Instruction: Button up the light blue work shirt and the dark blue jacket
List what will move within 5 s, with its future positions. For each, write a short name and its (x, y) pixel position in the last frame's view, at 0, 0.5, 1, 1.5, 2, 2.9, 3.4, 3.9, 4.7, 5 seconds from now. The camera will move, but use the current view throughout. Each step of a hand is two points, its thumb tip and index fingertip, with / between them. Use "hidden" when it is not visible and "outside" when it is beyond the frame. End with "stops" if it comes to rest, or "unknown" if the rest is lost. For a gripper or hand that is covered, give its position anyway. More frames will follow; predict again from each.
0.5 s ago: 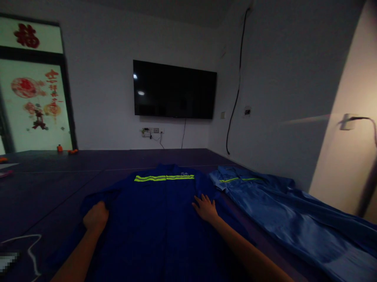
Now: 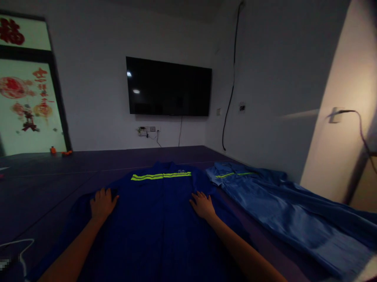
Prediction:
dark blue jacket with neon stripes: (160, 223) (160, 217) (156, 225) (156, 225) (156, 225) (156, 211) stops
left hand: (117, 196)/(110, 191) (116, 188)/(114, 190) (137, 193)/(132, 187) (142, 203)/(138, 196) (157, 192)/(154, 188) (156, 184)/(155, 184) (155, 181)/(157, 177) stops
right hand: (190, 201)/(192, 195) (191, 201)/(192, 196) (188, 201)/(188, 198) (173, 201)/(169, 196) (158, 189)/(157, 186) (160, 183)/(160, 184) (159, 181)/(156, 179) stops

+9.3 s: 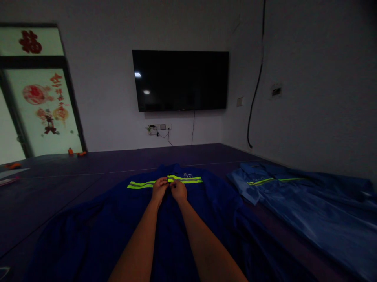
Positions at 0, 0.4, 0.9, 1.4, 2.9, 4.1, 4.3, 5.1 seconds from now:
dark blue jacket with neon stripes: (167, 225) (167, 225) (167, 224) (168, 228) (168, 244) stops
left hand: (169, 185)/(167, 179) (167, 187)/(167, 180) (168, 184)/(167, 179) (167, 188)/(168, 182) (166, 209)/(169, 200) (164, 208)/(168, 201) stops
right hand: (172, 187)/(170, 187) (172, 186)/(171, 187) (171, 185)/(170, 186) (172, 192)/(168, 189) (173, 207)/(170, 205) (172, 207)/(171, 207) stops

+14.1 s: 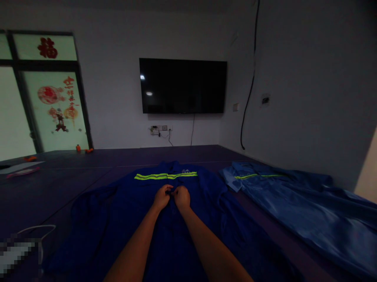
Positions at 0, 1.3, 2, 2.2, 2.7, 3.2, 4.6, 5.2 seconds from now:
dark blue jacket with neon stripes: (168, 221) (170, 229) (170, 229) stops
left hand: (167, 197)/(173, 188) (167, 207)/(168, 202) (169, 212)/(172, 214) (169, 213)/(173, 214) (168, 211)/(172, 213) (171, 207)/(172, 207) (170, 211)/(170, 205) (169, 210)/(170, 204)
right hand: (175, 193)/(174, 194) (175, 205)/(171, 204) (182, 213)/(176, 210) (183, 212)/(176, 212) (181, 212)/(176, 211) (176, 211)/(175, 211) stops

